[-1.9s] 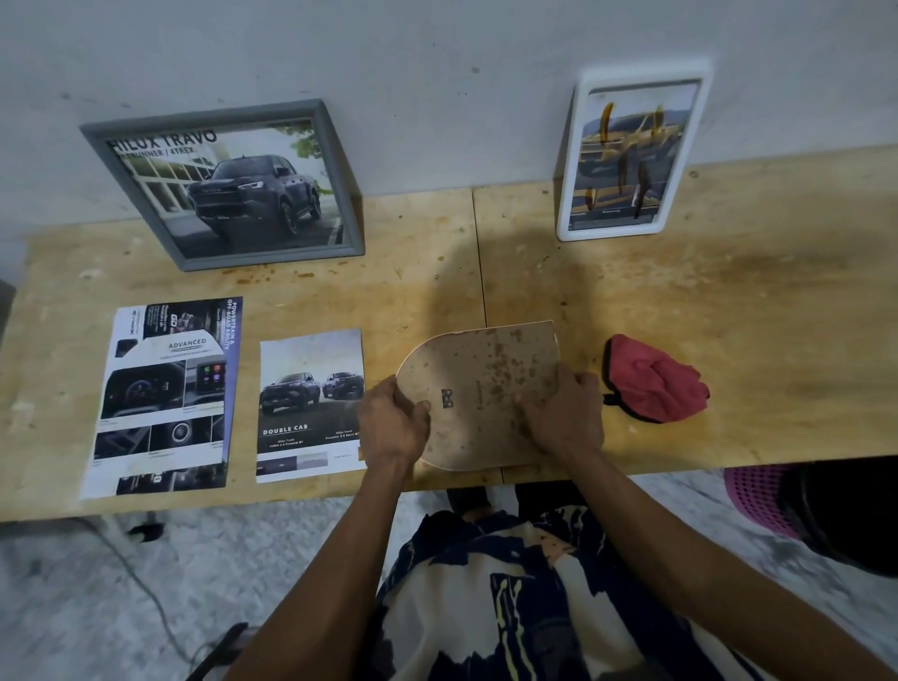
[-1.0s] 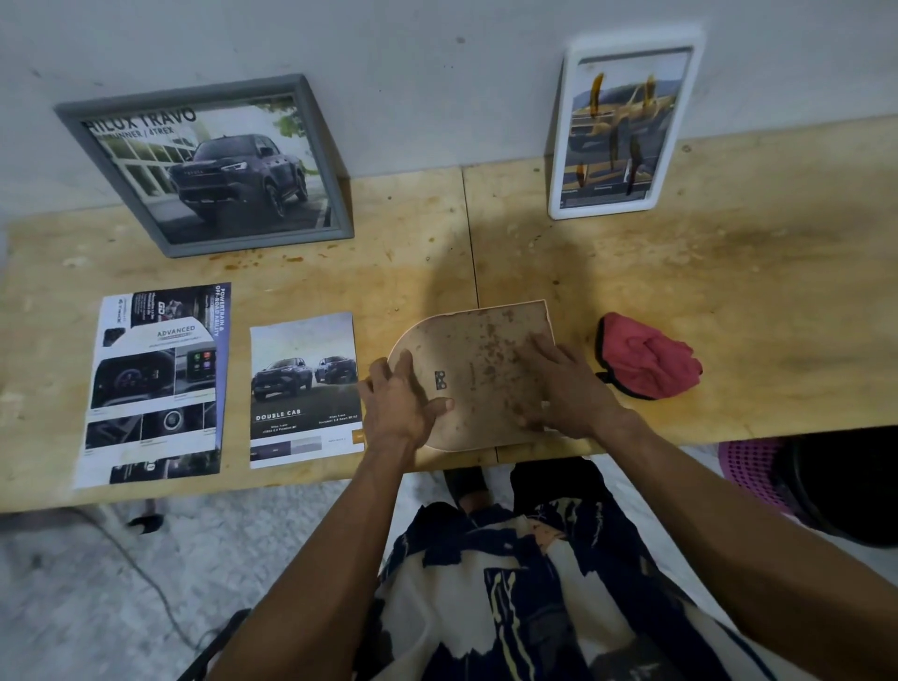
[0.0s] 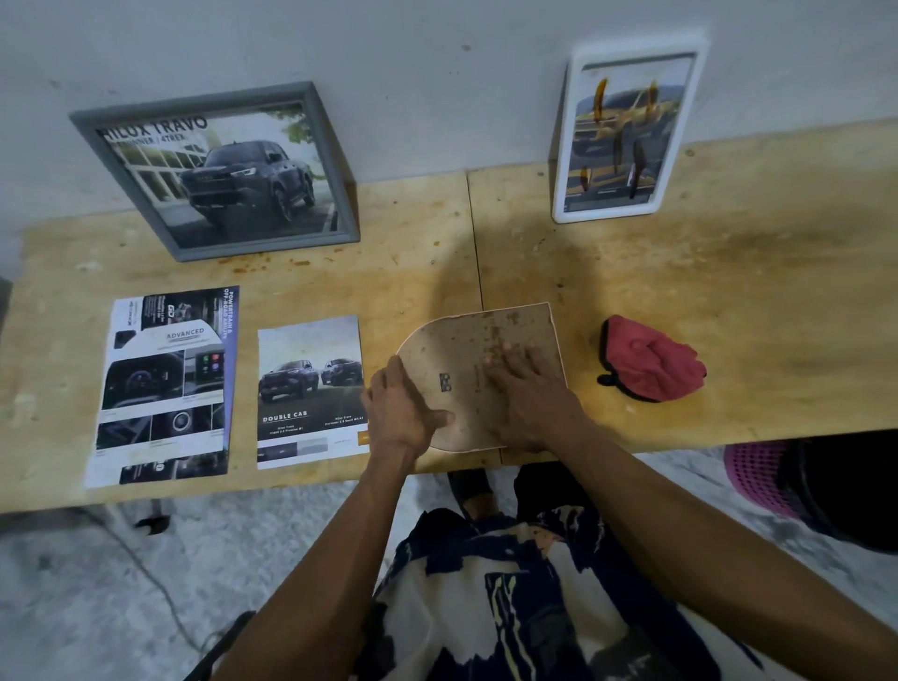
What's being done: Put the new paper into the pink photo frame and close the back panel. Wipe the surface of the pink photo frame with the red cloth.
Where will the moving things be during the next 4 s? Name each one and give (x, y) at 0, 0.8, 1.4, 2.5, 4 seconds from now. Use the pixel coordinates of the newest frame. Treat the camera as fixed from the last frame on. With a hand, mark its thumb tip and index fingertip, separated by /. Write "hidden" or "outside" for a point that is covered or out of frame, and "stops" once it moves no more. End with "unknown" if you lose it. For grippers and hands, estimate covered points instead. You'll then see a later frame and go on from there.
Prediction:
pink arched photo frame: (477, 376) (471, 357) (477, 302) (482, 312) (481, 313)
red cloth: (651, 359) (651, 359) (651, 359) (651, 359) (553, 270)
left hand: (455, 415)/(402, 370) (399, 356)/(388, 359) (403, 320)/(405, 309) (441, 348)/(427, 325) (421, 321)/(411, 306)
right hand: (489, 424)/(488, 357) (490, 420)/(486, 356) (561, 285)/(559, 263) (538, 313)/(535, 315) (555, 261)/(556, 254)

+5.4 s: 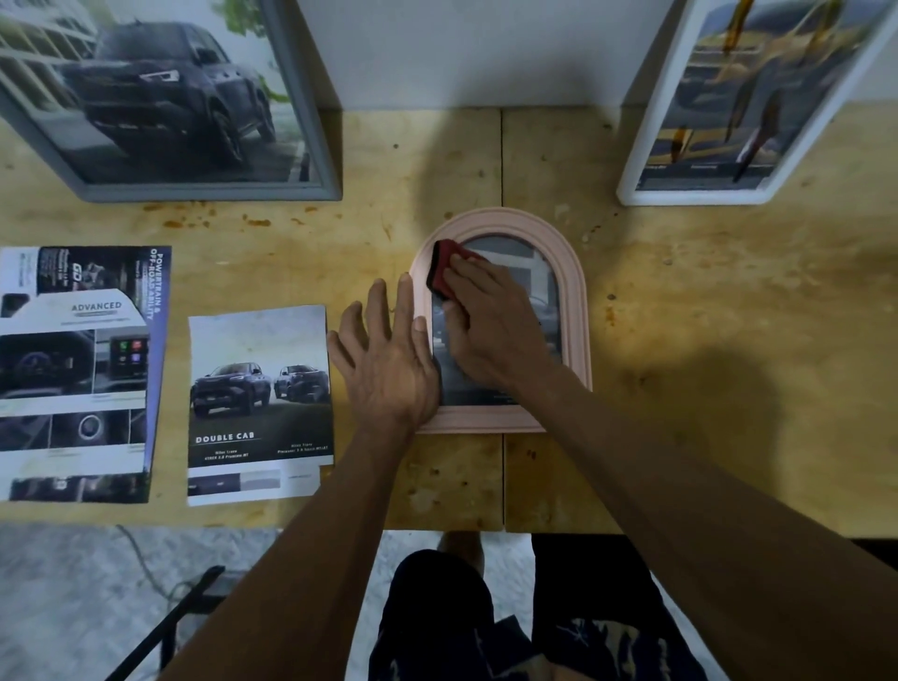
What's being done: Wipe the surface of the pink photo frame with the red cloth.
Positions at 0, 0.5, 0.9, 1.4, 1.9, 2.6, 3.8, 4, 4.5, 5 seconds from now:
red cloth: (452, 270) (469, 303) (519, 305) (459, 324) (465, 397) (517, 267) (505, 244) (493, 286) (476, 259) (517, 362)
left hand: (415, 324)/(396, 283) (413, 323)/(398, 282) (412, 322)/(399, 284) (413, 321)/(400, 281) (415, 322)/(402, 280) (413, 321)/(398, 277) (422, 314)/(407, 269) (420, 313)/(405, 268) (414, 322)/(398, 278) (412, 323)/(398, 279)
right hand: (450, 301)/(452, 268) (484, 343)/(474, 314) (512, 350)/(524, 311) (460, 368)/(455, 319) (486, 405)/(476, 395) (511, 322)/(525, 260) (510, 259)/(503, 236) (499, 327)/(495, 301) (483, 301)/(468, 260) (523, 396)/(526, 384)

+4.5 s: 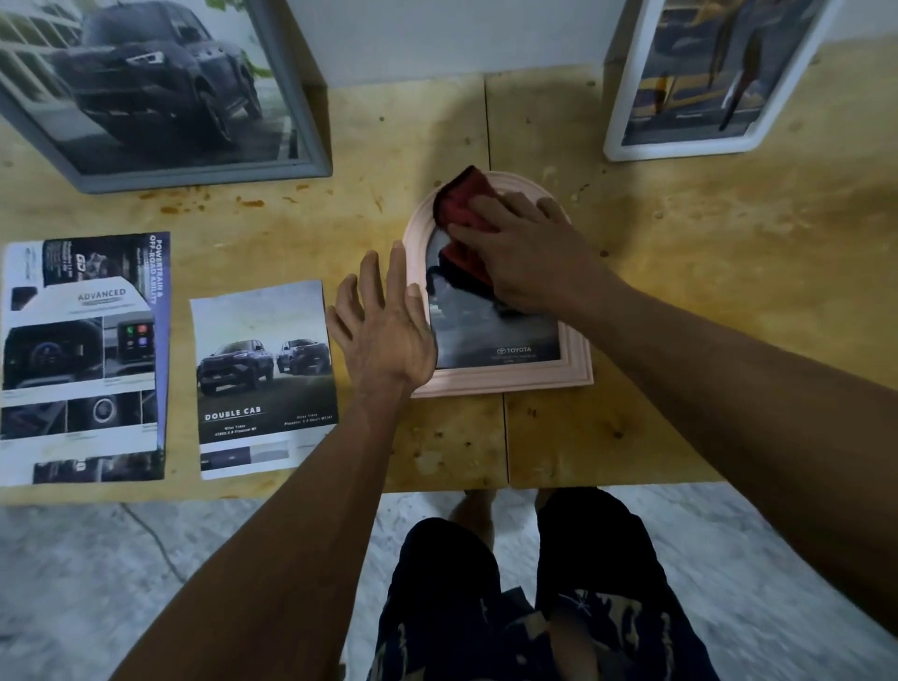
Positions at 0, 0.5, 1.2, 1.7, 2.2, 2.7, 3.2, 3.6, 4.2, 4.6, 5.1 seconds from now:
pink arched photo frame: (494, 286) (491, 288) (494, 288) (491, 291) (495, 295) (495, 295) (492, 305) (468, 225) (461, 36) (458, 8) (458, 19)
red cloth: (466, 222) (513, 320) (451, 310) (536, 348) (636, 366) (653, 390) stops
left hand: (409, 289)/(391, 248) (407, 290)/(391, 249) (408, 288)/(394, 245) (413, 289)/(393, 247) (423, 333)/(389, 296) (422, 332)/(405, 321) (409, 345)/(408, 336) (372, 286)/(354, 257) (370, 90)/(341, 75) (377, 65)/(360, 45) (379, 77)/(364, 53)
right hand: (476, 265)/(458, 226) (519, 354)/(523, 343) (453, 345)/(455, 331) (559, 355)/(548, 350) (665, 411)/(667, 403) (583, 346)/(581, 311) (567, 350)/(566, 321) (568, 277)/(585, 230) (561, 104)/(578, 57) (556, 74)/(570, 49) (549, 90)/(567, 58)

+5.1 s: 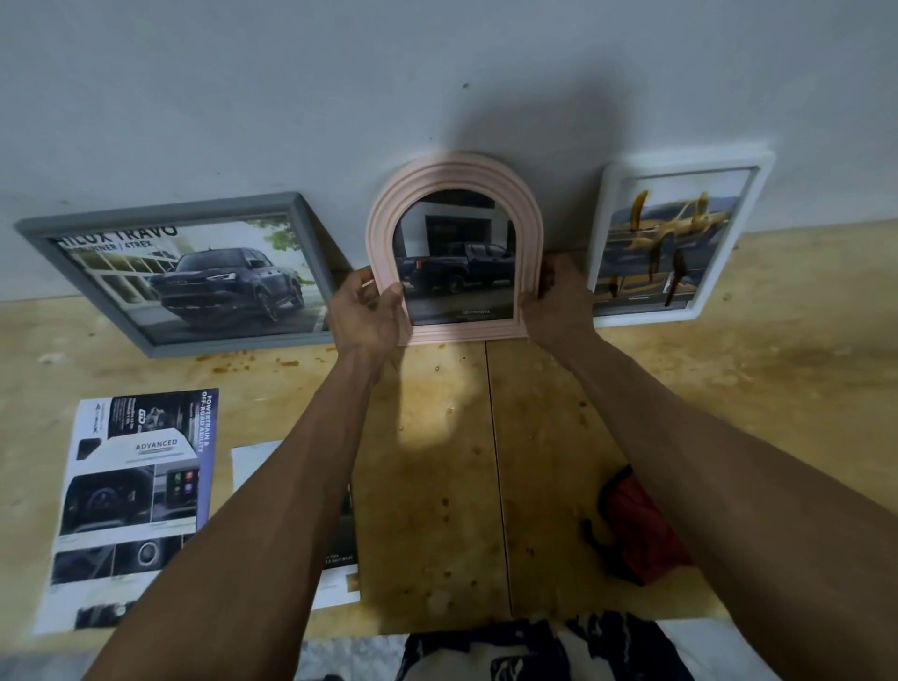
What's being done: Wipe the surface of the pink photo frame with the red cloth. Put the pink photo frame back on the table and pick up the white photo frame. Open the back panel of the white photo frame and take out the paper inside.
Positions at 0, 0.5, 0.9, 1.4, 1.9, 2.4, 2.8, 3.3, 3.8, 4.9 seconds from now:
white photo frame: (673, 239) (673, 239) (673, 239) (673, 239) (669, 250) (620, 365) (476, 484) (415, 498) (464, 530) (471, 523)
left hand: (397, 288)/(386, 270) (424, 333)/(378, 313) (540, 407)/(514, 379) (602, 284)/(579, 269) (606, 260)/(615, 272) (540, 372)/(564, 378) (402, 511)/(427, 507) (303, 487)/(345, 491) (385, 581)/(388, 563) (411, 508)/(398, 483)
right hand: (527, 293)/(539, 269) (573, 349)/(591, 309) (699, 411)/(696, 390) (756, 285)/(755, 255) (753, 238)/(725, 251) (719, 333)/(691, 342) (571, 487)/(550, 496) (503, 508)/(486, 477) (496, 621)/(548, 524) (505, 571)/(520, 509)

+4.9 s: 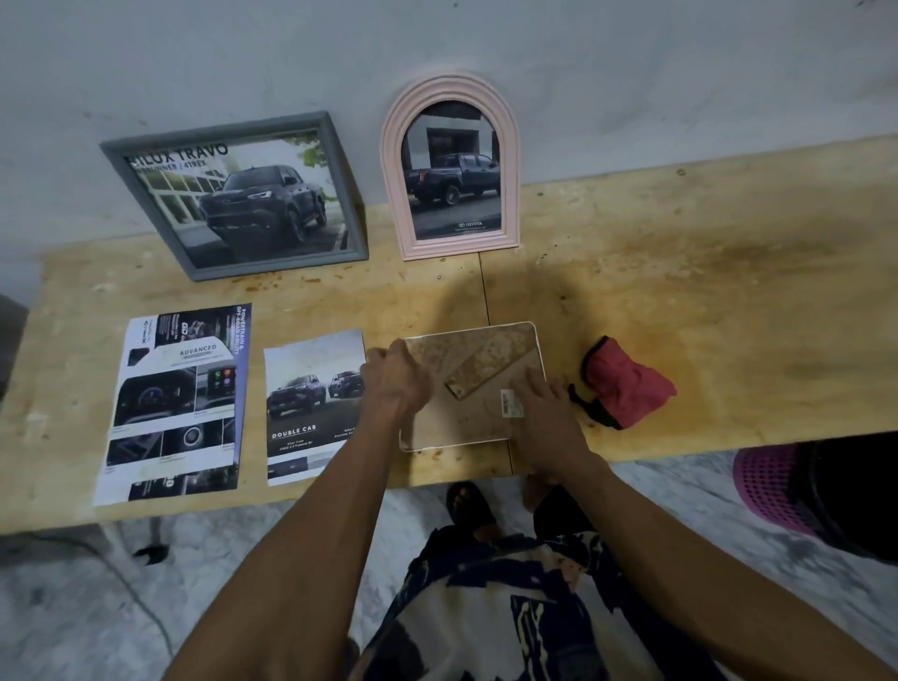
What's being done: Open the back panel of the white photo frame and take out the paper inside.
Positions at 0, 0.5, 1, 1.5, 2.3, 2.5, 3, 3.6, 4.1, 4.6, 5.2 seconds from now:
brown rectangular back panel with stand: (473, 386) (470, 387) (472, 387) (470, 387) (468, 388) (469, 386) (467, 385) (445, 389) (437, 366) (559, 313) (619, 277)
left hand: (422, 371)/(410, 357) (414, 346)/(390, 342) (410, 355)/(408, 367) (419, 333)/(397, 345) (428, 392)/(409, 415) (423, 395)/(400, 401) (422, 397)/(400, 403) (394, 412)/(390, 408) (384, 391)/(385, 384) (501, 335)/(479, 314) (556, 296)/(554, 289)
right hand: (504, 423)/(514, 377) (509, 418)/(514, 375) (510, 420)/(514, 372) (514, 425)/(515, 373) (515, 426)/(514, 378) (514, 427)/(516, 379) (516, 422)/(520, 386) (517, 409)/(527, 372) (523, 365)/(531, 350) (627, 323)/(641, 308) (680, 274)/(691, 268)

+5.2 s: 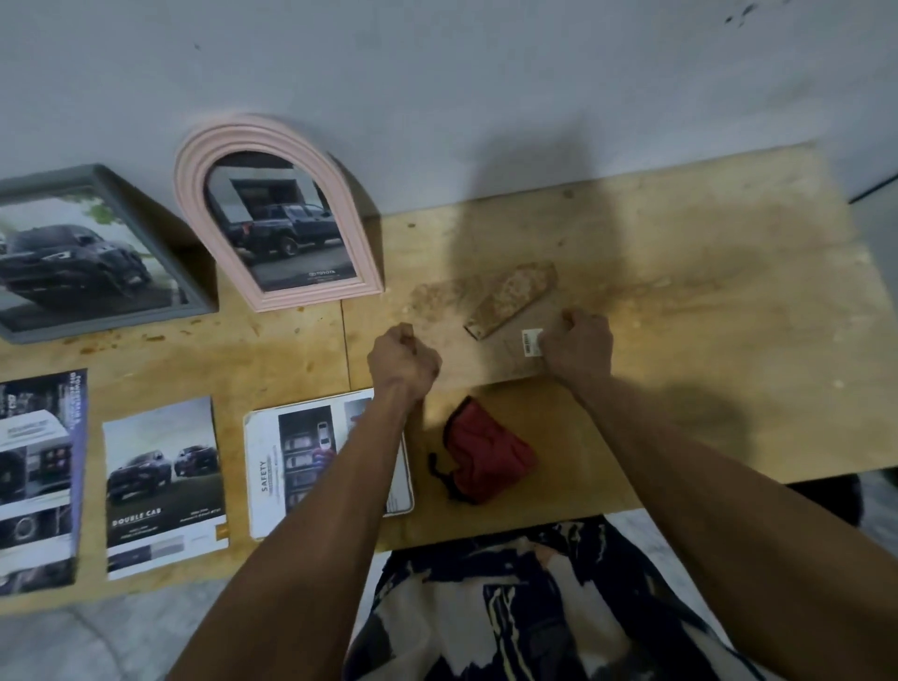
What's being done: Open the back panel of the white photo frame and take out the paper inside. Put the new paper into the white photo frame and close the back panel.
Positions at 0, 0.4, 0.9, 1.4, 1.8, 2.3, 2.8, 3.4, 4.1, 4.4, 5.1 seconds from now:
brown rectangular back panel with stand: (485, 330) (486, 332) (494, 327) (502, 319) stops
car brochure sheet with Safety heading: (324, 458) (324, 458) (324, 458) (331, 459) (334, 456) (333, 458) (336, 456) (330, 458) (250, 489) (210, 526) (30, 509)
left hand: (416, 356)/(417, 345) (421, 348)/(420, 340) (412, 362)/(394, 342) (262, 444)/(246, 422) (257, 440)/(244, 417) (247, 434)/(237, 416) (244, 432)/(240, 418) (258, 473)/(260, 464) (140, 510)/(143, 492) (162, 615)/(143, 597) outside
right hand: (543, 332)/(563, 318) (541, 334)/(564, 319) (509, 346)/(529, 317) (357, 444)/(364, 406) (351, 468)/(360, 411) (354, 468)/(359, 410) (357, 470)/(364, 414) (338, 466)/(359, 436) (274, 458)/(283, 459) (262, 523)/(261, 525) (52, 526)/(53, 521)

